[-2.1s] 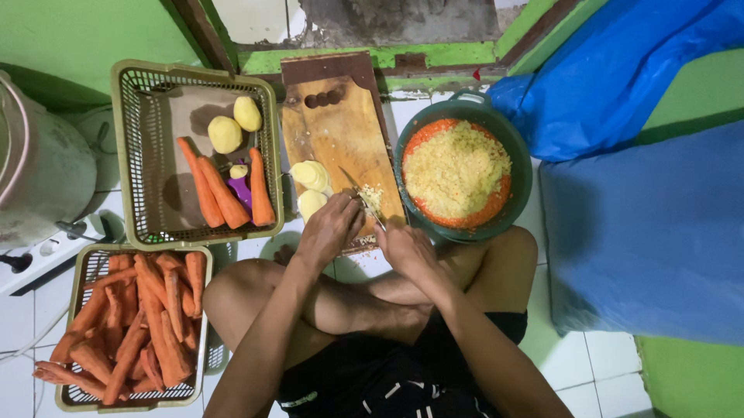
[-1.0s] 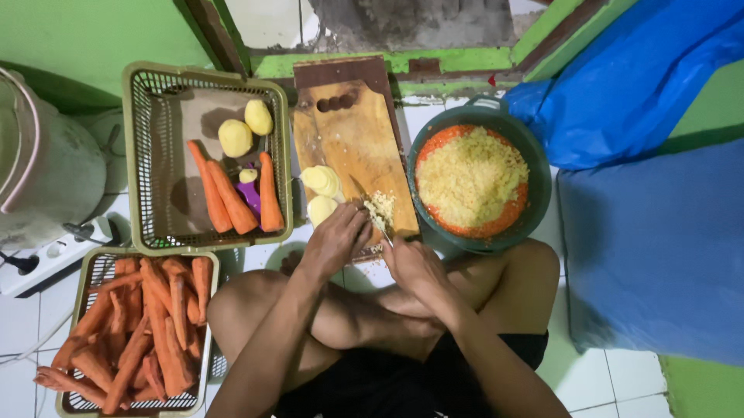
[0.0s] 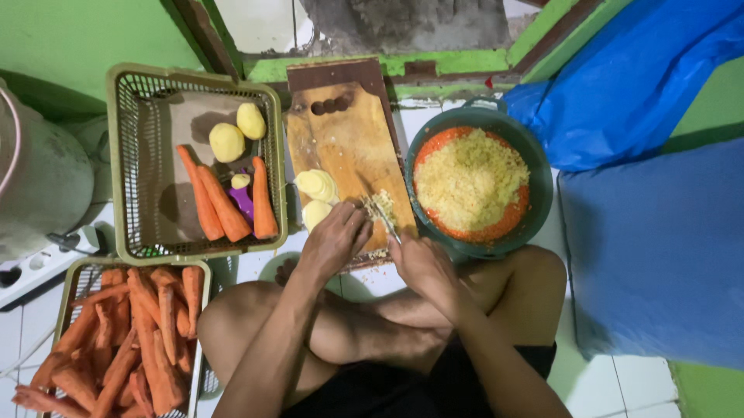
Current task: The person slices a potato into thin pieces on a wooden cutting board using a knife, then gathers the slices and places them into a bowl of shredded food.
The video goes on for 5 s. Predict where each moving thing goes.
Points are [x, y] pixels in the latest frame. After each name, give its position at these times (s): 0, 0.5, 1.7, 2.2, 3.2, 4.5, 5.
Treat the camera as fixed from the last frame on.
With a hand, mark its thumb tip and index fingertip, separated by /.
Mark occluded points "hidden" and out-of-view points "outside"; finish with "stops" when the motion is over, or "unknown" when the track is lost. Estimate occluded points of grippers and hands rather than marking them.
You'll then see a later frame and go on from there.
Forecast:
small kitchen knife: [385, 219] [373, 218] [371, 225] [380, 215] [375, 221] stops
left hand: [371, 222]/[365, 220] [370, 220]/[362, 221] [362, 228]/[358, 226] [372, 223]/[364, 219] [368, 227]/[363, 228] [363, 240]/[363, 226] [367, 226]/[361, 226]
right hand: [389, 236]/[403, 251] [378, 239]/[393, 256] [376, 242]/[390, 265] [383, 234]/[398, 254] [380, 240]/[397, 260] [378, 251]/[396, 268] [379, 243]/[396, 260]

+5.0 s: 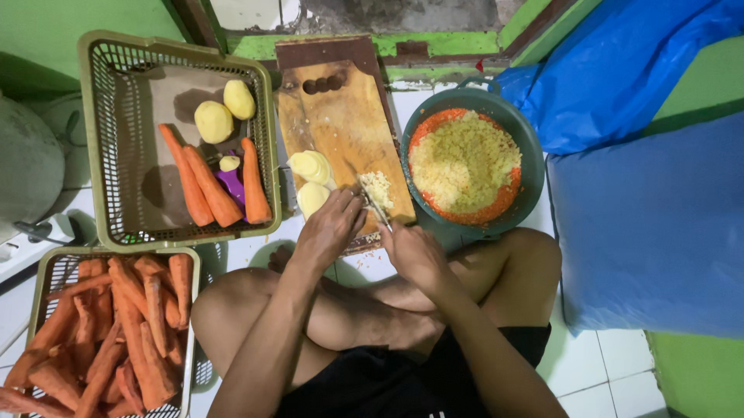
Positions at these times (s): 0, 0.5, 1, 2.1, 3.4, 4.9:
left hand: [367, 208]/[360, 209] [365, 209]/[360, 209] [363, 212]/[355, 215] [351, 210]/[348, 208] [355, 209]/[345, 206] [357, 200]/[353, 199]

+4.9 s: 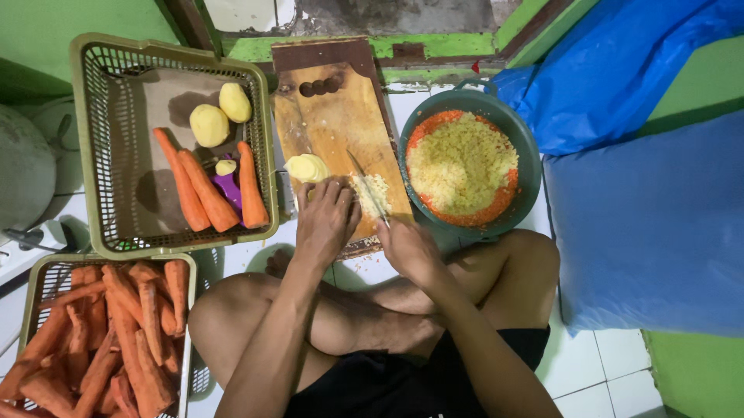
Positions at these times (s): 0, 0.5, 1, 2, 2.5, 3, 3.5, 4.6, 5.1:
small kitchen knife: [371, 193] [369, 204] [364, 199] [365, 204] [363, 205] [369, 196] [365, 194] [372, 195] [365, 200]

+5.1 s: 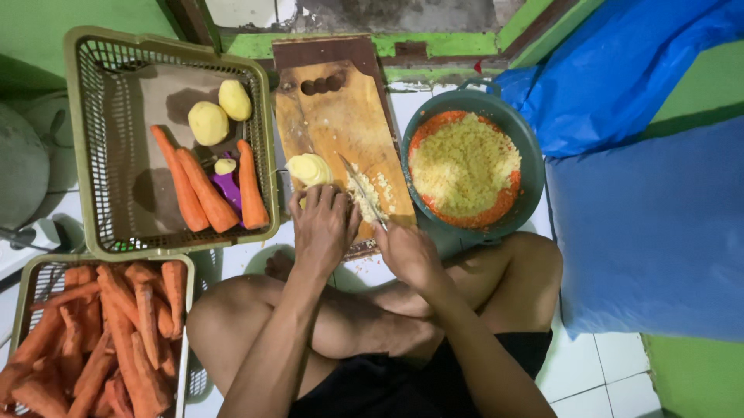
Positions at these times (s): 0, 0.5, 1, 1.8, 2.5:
small kitchen knife: [367, 200] [402, 200] [373, 190] [377, 194] [371, 211]
right hand: [373, 221]/[386, 243] [399, 227]/[412, 244] [375, 212]/[388, 230] [380, 209]/[396, 241] [370, 229]/[382, 252]

